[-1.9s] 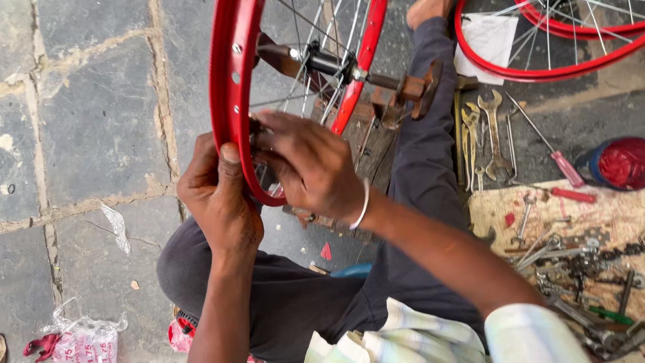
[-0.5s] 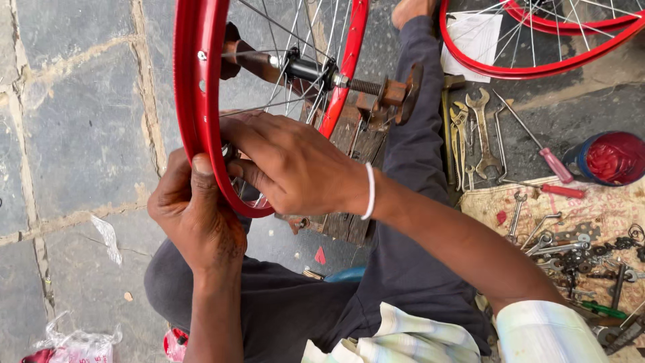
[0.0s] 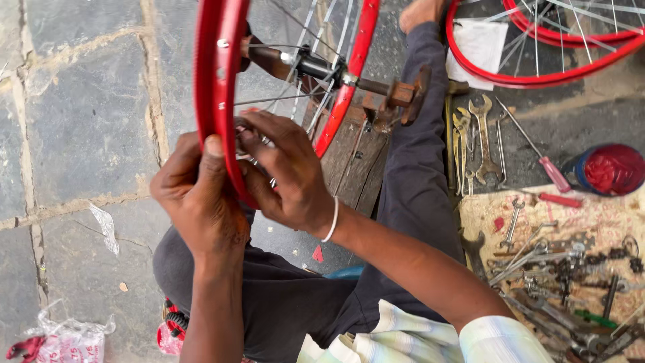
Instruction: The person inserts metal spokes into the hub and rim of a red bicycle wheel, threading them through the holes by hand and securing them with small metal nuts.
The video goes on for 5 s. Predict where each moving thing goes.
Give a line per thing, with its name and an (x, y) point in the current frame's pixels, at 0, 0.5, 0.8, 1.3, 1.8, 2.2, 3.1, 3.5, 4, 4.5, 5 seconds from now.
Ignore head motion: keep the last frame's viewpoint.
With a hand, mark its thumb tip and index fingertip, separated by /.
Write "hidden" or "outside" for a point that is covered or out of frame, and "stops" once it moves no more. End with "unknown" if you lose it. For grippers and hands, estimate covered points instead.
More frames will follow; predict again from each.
round metal spoke key: (244, 139) (259, 123) (254, 128) (254, 134) (244, 132) (250, 117) (244, 117) (227, 123) (240, 128) (243, 130) (246, 131)
left hand: (215, 138)/(223, 129) (210, 132)/(222, 127) (218, 133)/(231, 138) (222, 135)/(244, 133) (216, 131)/(233, 127) (214, 128)/(227, 130) (203, 144)/(207, 129) (194, 136)/(190, 118) (206, 134)/(208, 119) (205, 137)/(198, 115) (211, 141)/(224, 135)
right hand: (240, 150)/(238, 121) (264, 138)/(253, 102) (256, 161)/(232, 119) (253, 148)/(249, 131) (245, 140)/(230, 118) (254, 141)/(245, 106) (241, 138)/(233, 98) (215, 122)/(229, 104) (238, 142)/(235, 109) (245, 139)/(241, 110) (259, 168)/(233, 116)

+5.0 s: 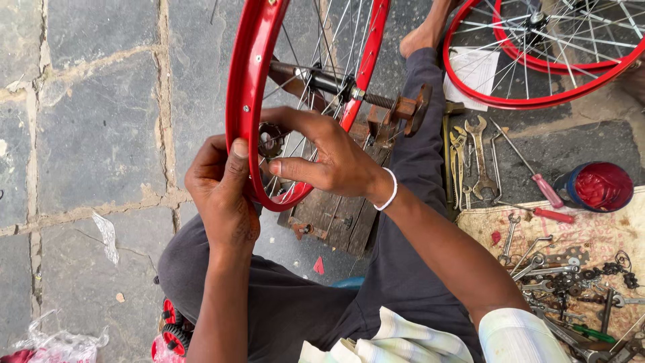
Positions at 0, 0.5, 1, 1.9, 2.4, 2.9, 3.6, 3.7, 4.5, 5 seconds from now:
round metal spoke key: (269, 139) (269, 144) (274, 150) (269, 137) (275, 129) (259, 136) (261, 133) (258, 146) (263, 134) (261, 146)
left hand: (237, 146)/(247, 143) (243, 148)/(251, 149) (247, 149)/(263, 143) (240, 139)/(251, 145) (229, 135)/(251, 134) (229, 149)/(234, 142) (234, 149)/(244, 139) (230, 143)/(239, 137) (232, 150)/(234, 141) (235, 149)/(236, 138)
right hand: (277, 172)/(259, 126) (265, 173)/(255, 131) (270, 161)/(273, 137) (262, 162)/(260, 133) (280, 150)/(287, 131) (262, 171)/(250, 116) (265, 153)/(263, 129) (264, 156)/(259, 122) (263, 173)/(258, 123) (254, 143)/(252, 128)

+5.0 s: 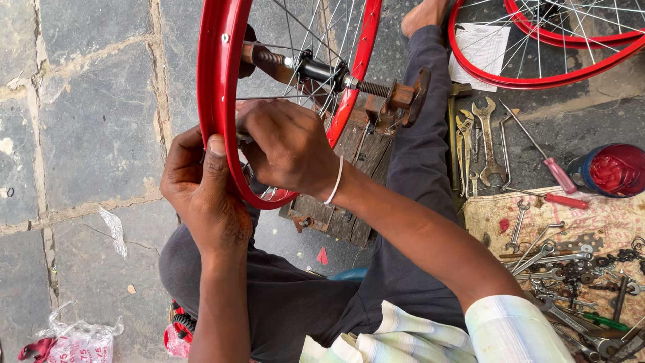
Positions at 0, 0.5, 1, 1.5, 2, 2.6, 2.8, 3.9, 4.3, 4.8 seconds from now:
red spoked bicycle wheel: (300, 69) (305, 76) (296, 76) (299, 71) (302, 72) (300, 65) (304, 63) (280, 83) (321, 55) (381, 37)
round metal spoke key: (244, 138) (275, 129) (253, 130) (257, 135) (261, 109) (242, 123) (245, 130) hidden hidden (457, 14)
left hand: (215, 143)/(217, 131) (224, 141)/(222, 126) (219, 141)/(230, 133) (224, 143)/(231, 129) (204, 138)/(215, 125) (211, 147)/(218, 141) (216, 144)/(224, 142) (204, 97)/(221, 84) (273, 173)/(287, 175) (334, 161)/(327, 155)
right hand: (237, 136)/(233, 120) (267, 136)/(276, 104) (240, 159)/(220, 114) (262, 129)/(260, 115) (258, 138)/(270, 113) (252, 160)/(227, 105) (244, 153)/(227, 110) (477, 248)/(487, 207) (541, 267)/(554, 217) outside/(466, 9)

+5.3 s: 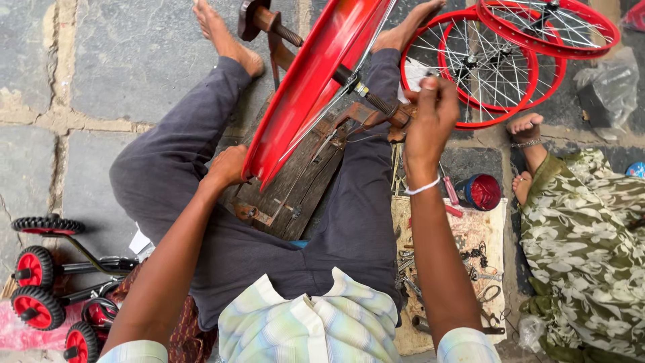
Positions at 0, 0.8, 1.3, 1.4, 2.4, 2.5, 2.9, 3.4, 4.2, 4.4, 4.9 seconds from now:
red spoked bicycle wheel: (322, 69) (339, 84) (341, 89) (341, 90) (337, 87) (336, 86) (326, 79) (313, 64) (330, 60) (329, 64) (324, 65)
round metal spoke key: (430, 77) (296, 205) (271, 202) (271, 201) (270, 193) (271, 194) (308, 177) (282, 145) (280, 117) (276, 117) (269, 111)
left hand: (249, 170)/(243, 162) (308, 97)/(278, 81) (309, 100)/(278, 82) (308, 99)/(277, 81) (309, 96)/(276, 83) (308, 95)/(276, 82) (290, 120)/(272, 89) (254, 164)/(249, 158) (262, 108)/(260, 112) (259, 108)/(257, 104) (252, 103)/(249, 114)
right hand: (432, 79)/(424, 86) (292, 214)/(297, 210) (253, 192)/(268, 189) (258, 189)/(268, 184) (255, 185)/(265, 178) (260, 186)/(264, 173) (297, 187)/(303, 184) (280, 160)/(282, 131) (286, 137)/(290, 102) (268, 121)/(280, 109) (261, 129)/(267, 97)

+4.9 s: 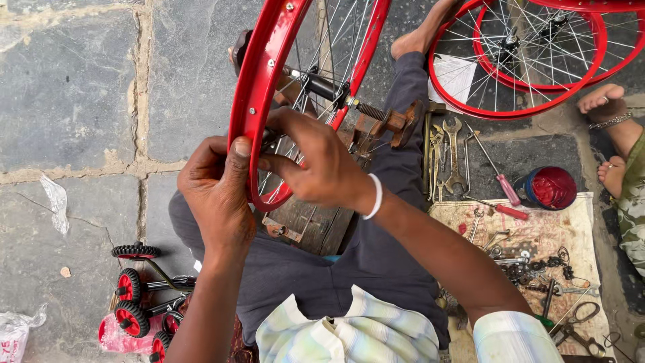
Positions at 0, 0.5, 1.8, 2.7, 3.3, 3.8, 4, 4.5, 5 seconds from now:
round metal spoke key: (269, 141) (296, 103) (314, 142) (263, 144) (271, 136) (269, 130) (266, 132) (276, 124) (266, 140)
left hand: (241, 141)/(249, 149) (223, 128)/(236, 117) (243, 180)/(237, 156) (241, 152)/(246, 144) (240, 128)/(248, 126) (239, 127)/(232, 127) (239, 129)/(233, 120) (243, 142)/(243, 135) (237, 147)/(236, 139)
right hand: (266, 159)/(264, 129) (295, 130)/(305, 115) (301, 153)/(310, 131) (262, 161)/(260, 131) (272, 150)/(273, 126) (273, 156)/(258, 120) (275, 133)/(271, 121) (278, 147)/(286, 121) (275, 165)/(260, 117)

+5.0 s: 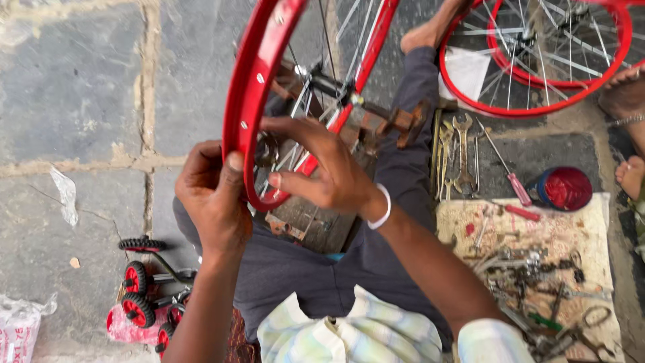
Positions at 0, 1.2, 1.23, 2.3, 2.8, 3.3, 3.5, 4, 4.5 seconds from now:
red spoked bicycle wheel: (312, 83) (319, 85) (328, 89) (362, 79) (360, 80) (374, 80) (371, 81) (359, 87) (360, 83)
round metal spoke key: (265, 149) (392, 172) (399, 186) (347, 232) (302, 217) (304, 216) (298, 225) (286, 223) (311, 208)
left hand: (236, 155)/(235, 147) (220, 173)/(257, 166) (239, 163)/(265, 160) (336, 109)/(326, 110) (335, 107)/(326, 111) (334, 108)/(330, 110) (334, 107)/(327, 111) (337, 111)/(326, 114) (333, 108)/(322, 113)
right hand: (274, 174)/(260, 126) (388, 183)/(392, 176) (392, 193)/(396, 188) (344, 244)/(347, 238) (284, 220)/(298, 211) (295, 208)/(302, 211) (272, 219)/(297, 226) (272, 216)/(287, 219) (304, 208)/(312, 207)

